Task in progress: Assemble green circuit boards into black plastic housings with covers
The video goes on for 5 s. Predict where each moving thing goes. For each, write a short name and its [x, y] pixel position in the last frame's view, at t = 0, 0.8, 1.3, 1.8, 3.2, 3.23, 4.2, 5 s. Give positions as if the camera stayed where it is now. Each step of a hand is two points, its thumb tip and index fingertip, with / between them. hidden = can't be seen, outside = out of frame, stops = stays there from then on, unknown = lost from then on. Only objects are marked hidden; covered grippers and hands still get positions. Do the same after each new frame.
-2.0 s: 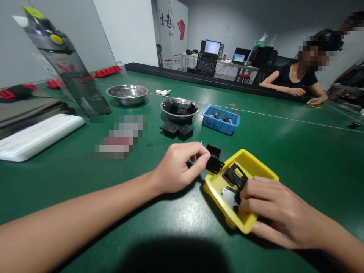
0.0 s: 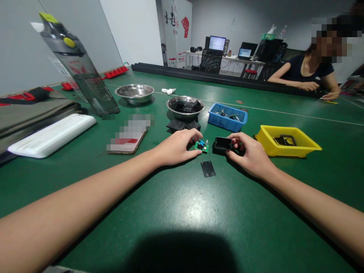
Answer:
black plastic housing: [222, 146] [221, 146] [221, 146] [221, 149] [216, 150] [215, 150] [203, 143] [203, 144]
green circuit board: [202, 146] [200, 145] [199, 145] [198, 144] [203, 150] [202, 150] [217, 149] [222, 148]
left hand: [201, 152]/[202, 141] [200, 150]/[201, 143] [200, 151]/[203, 141] [202, 154]/[203, 139] [209, 161]/[211, 149] [210, 161]/[211, 150] [205, 151]/[208, 139] [204, 151]/[206, 140]
right hand: [229, 152]/[227, 143] [228, 153]/[226, 144] [228, 153]/[225, 145] [228, 155]/[225, 145] [220, 161]/[220, 147] [219, 161]/[218, 146] [218, 156]/[216, 144] [224, 151]/[221, 147]

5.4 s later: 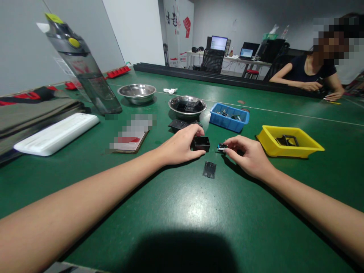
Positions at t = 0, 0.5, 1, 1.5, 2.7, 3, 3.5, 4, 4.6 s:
black plastic housing: [201, 143] [202, 147] [206, 148] [208, 150] [204, 143] [205, 144] stops
left hand: [204, 152]/[203, 138] [201, 156]/[211, 138] [206, 160]/[210, 137] [205, 159]/[208, 145] [203, 152]/[204, 140] [203, 153]/[205, 142] stops

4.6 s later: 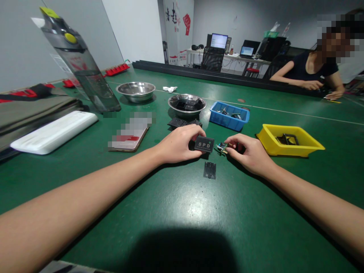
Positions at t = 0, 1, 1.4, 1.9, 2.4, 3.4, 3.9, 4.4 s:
right hand: [227, 149]/[224, 147] [227, 148]/[225, 147] [226, 149]/[227, 149] [229, 150]/[230, 152] [228, 152]/[230, 154] [229, 150]/[230, 151] stops

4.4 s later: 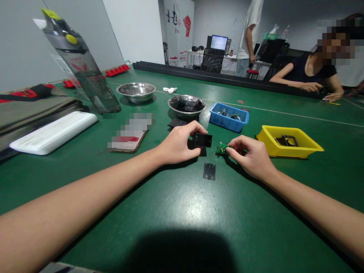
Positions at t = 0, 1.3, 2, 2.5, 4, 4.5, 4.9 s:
black plastic housing: [203, 140] [207, 145] [209, 152] [204, 142] stops
left hand: [198, 148]/[206, 136] [205, 153]/[207, 142] [208, 160]/[210, 149] [201, 150]/[205, 139] [199, 147]/[203, 136] stops

